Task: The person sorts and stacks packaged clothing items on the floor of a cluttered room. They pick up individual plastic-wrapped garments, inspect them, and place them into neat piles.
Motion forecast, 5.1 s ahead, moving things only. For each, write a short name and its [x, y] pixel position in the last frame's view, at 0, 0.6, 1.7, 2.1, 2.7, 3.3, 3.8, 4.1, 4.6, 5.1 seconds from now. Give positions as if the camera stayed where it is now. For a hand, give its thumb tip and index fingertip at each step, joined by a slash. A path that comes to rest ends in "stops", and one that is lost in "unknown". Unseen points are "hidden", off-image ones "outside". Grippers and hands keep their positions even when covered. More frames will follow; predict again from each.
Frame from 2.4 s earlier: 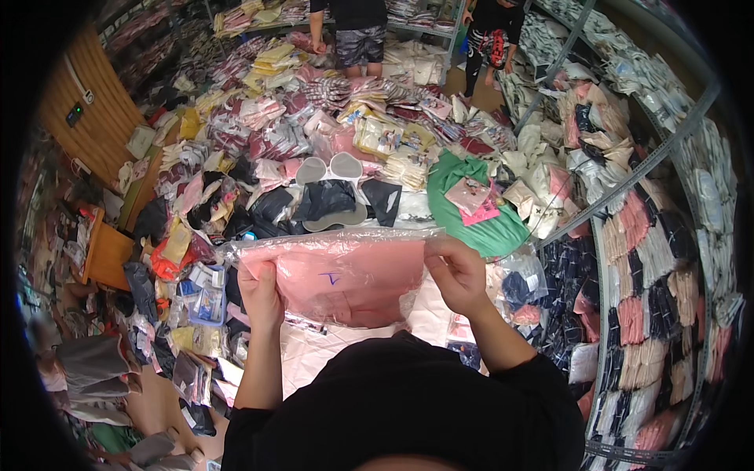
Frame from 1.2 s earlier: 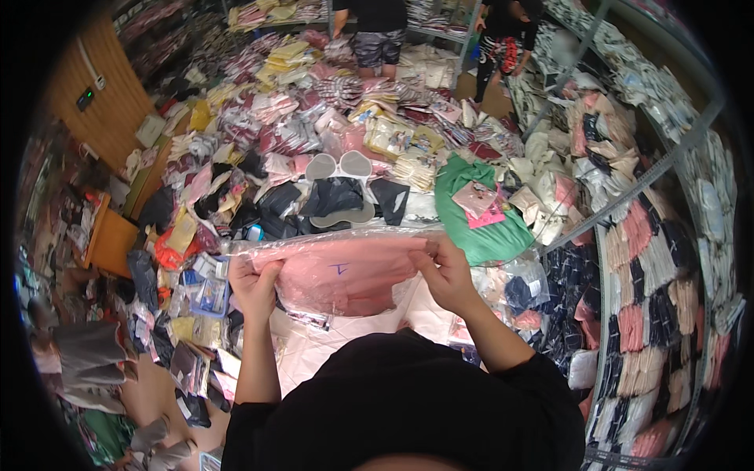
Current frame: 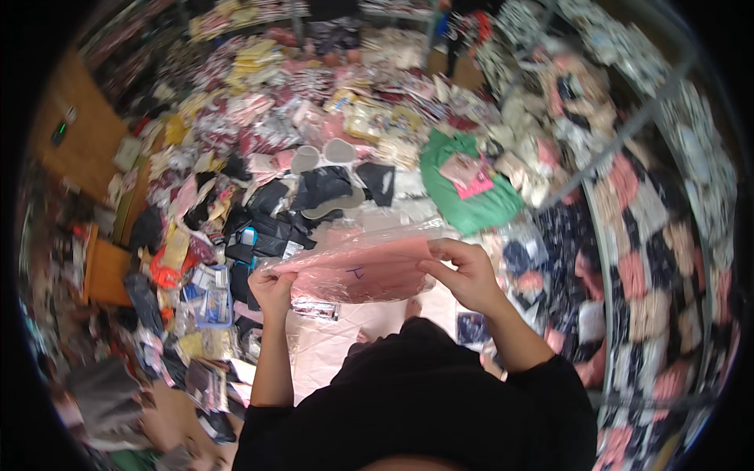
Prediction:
pink shirt in plastic bag: [357, 267] [397, 273] [499, 283] [478, 309] [471, 375] [462, 392] [475, 364] stops
left hand: [294, 269]/[288, 272] [458, 306]/[463, 290] [540, 279]/[537, 273] [481, 277]/[485, 282] [502, 345]/[498, 346] [478, 370]/[472, 366] [474, 353]/[470, 344] [476, 329]/[469, 329] [456, 295]/[439, 299] [458, 250]/[448, 255]
right hand: [426, 267]/[422, 253] [497, 315]/[495, 307] [559, 325]/[554, 319] [532, 334]/[534, 330] [520, 399]/[522, 396] [508, 409]/[508, 407] [502, 410]/[507, 416] [505, 403]/[504, 404] [516, 372]/[514, 381] [515, 352]/[513, 362]

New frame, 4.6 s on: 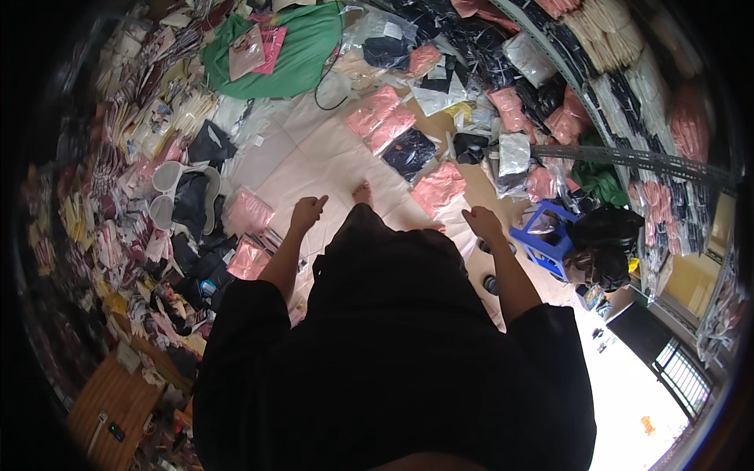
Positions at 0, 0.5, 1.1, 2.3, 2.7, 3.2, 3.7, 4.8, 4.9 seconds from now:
white flower-motif shirt in plastic bag: [514, 155] [514, 155] [514, 155] [514, 155] [514, 155] [514, 155] hidden [461, 138] [448, 132]
left hand: [326, 196]/[319, 211] [280, 162]/[281, 173] [287, 106]/[288, 113] [343, 127]/[329, 127] [350, 126]/[339, 127] [343, 123]/[333, 125] [339, 121]/[330, 122] [396, 101]/[396, 106] [394, 88]/[401, 95]
right hand: [463, 212]/[472, 218] [446, 186]/[456, 195] [437, 124]/[446, 134] [404, 35]/[412, 29] [404, 34]/[406, 38] outside [463, 94]/[466, 99] [466, 99]/[464, 96] [470, 102]/[467, 101]

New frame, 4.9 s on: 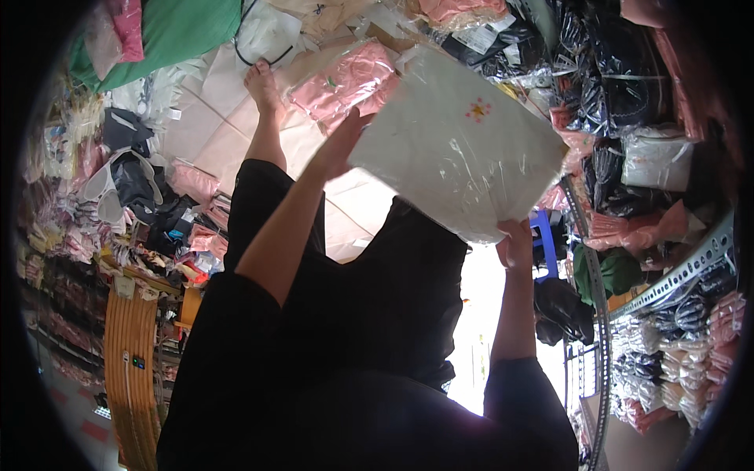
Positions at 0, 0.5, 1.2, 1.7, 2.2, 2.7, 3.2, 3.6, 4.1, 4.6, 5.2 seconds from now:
white flower-motif shirt in plastic bag: [457, 144] [440, 136] [423, 180] [349, 108] [257, 198] [283, 213] [267, 192] [257, 179] [281, 136] stops
left hand: [367, 123]/[382, 123] [359, 123]/[371, 117] [352, 170]/[349, 158] [162, 170]/[175, 133] [204, 192]/[196, 177] [259, 222]/[254, 210] [213, 235]/[206, 216] [210, 231]/[204, 219] [201, 234]/[196, 224] [224, 255]/[220, 245] [249, 274]/[245, 265]
right hand: [498, 220]/[500, 195] [498, 196]/[494, 181] [463, 225]/[461, 212] [330, 288]/[338, 262] [263, 280]/[262, 270] [296, 297]/[299, 286] [276, 267]/[276, 257] [261, 247]/[258, 241] [287, 236]/[294, 227] [290, 268]/[293, 264] [298, 266]/[301, 262]

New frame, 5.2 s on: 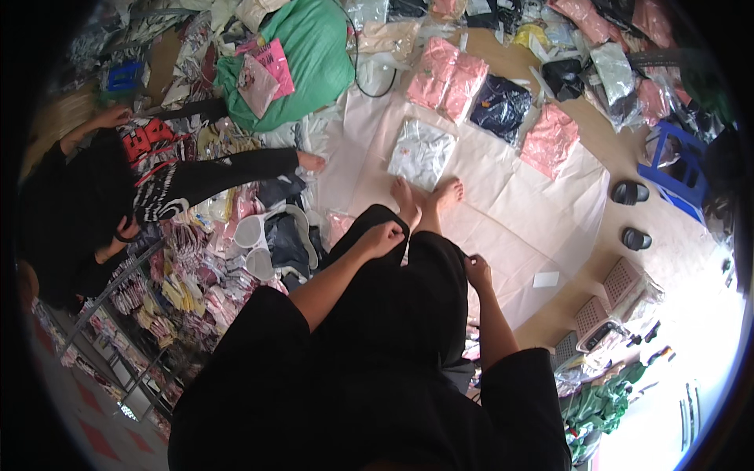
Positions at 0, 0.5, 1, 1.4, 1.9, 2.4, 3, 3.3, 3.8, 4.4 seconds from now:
white flower-motif shirt in plastic bag: [366, 12] [366, 12] [366, 12] [366, 12] [366, 12] [366, 12] [366, 12] [359, 6] outside [450, 72]
left hand: [403, 236]/[398, 232] [409, 238]/[405, 240] [381, 225]/[371, 223] [370, 201]/[367, 197] [345, 168]/[334, 163] [318, 81]/[314, 84] [390, 20]/[391, 12] [382, 10]/[371, 4] [347, 1]/outside [446, 84]/[447, 73]
right hand: [467, 258]/[470, 259] [471, 266]/[474, 266] [479, 261]/[485, 271] [491, 242]/[497, 250] [505, 237]/[508, 245] [467, 187]/[472, 198] [414, 95]/[415, 102] [425, 101]/[426, 108] [422, 93]/[423, 101] [452, 75]/[454, 80]

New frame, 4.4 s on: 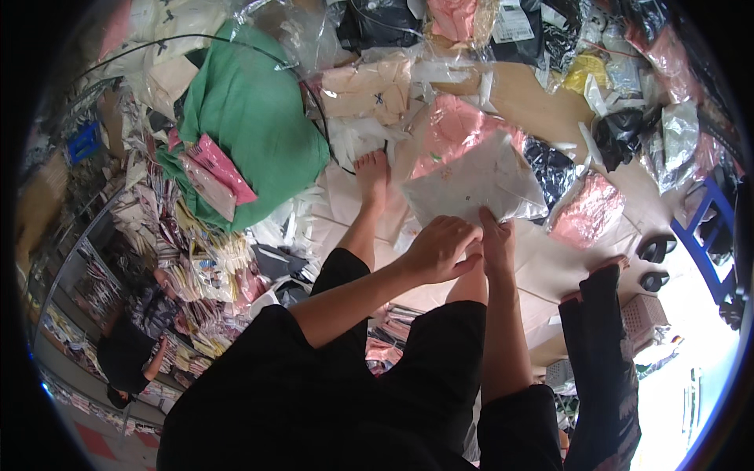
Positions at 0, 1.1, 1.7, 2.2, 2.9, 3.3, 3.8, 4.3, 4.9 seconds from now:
white flower-motif shirt in plastic bag: [474, 188] [457, 211] [447, 203] [452, 203] [434, 245] [419, 275] [485, 262] [502, 245] [502, 245]
left hand: [471, 249]/[473, 233] [416, 215]/[418, 204] [415, 207]/[418, 195] [414, 201]/[418, 192] [404, 246]/[394, 230] [395, 278]/[386, 261] [444, 279]/[434, 264] [410, 257]/[403, 248] [431, 247]/[423, 247]
right hand: [478, 209]/[480, 202] [483, 245]/[481, 234] [477, 232]/[477, 221] [479, 232]/[479, 222] [462, 266]/[466, 257] [443, 294]/[451, 285] [509, 289]/[531, 282] [497, 288]/[501, 283] [515, 270]/[513, 278]

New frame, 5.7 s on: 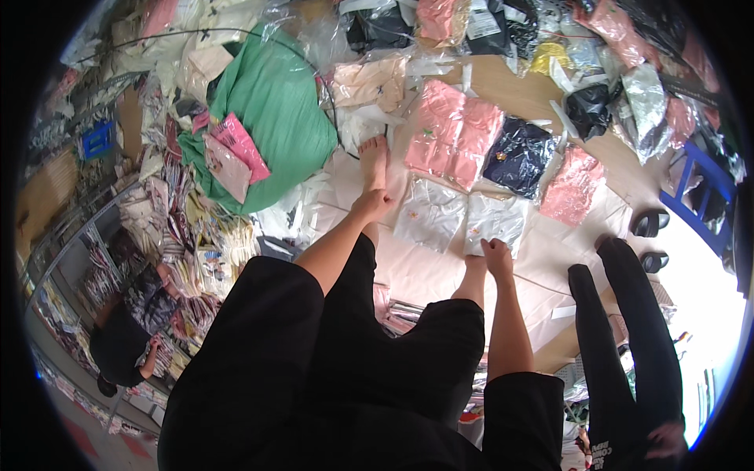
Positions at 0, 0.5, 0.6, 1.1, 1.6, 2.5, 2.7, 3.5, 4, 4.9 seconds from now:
cream shirt with blue bow in plastic bag: [370, 84] [370, 84] [370, 84] [354, 77] [281, 187] outside hidden outside [478, 376] [317, 156]
left hand: [393, 201]/[385, 201] [377, 126]/[378, 125] [389, 109]/[394, 104] [385, 97]/[373, 82] [171, 258]/[160, 218] [158, 469]/outside unknown
right hand: [483, 239]/[488, 248] [454, 215]/[459, 227] [447, 217]/[453, 229] [444, 229]/[450, 241] [468, 210]/[419, 188] unknown

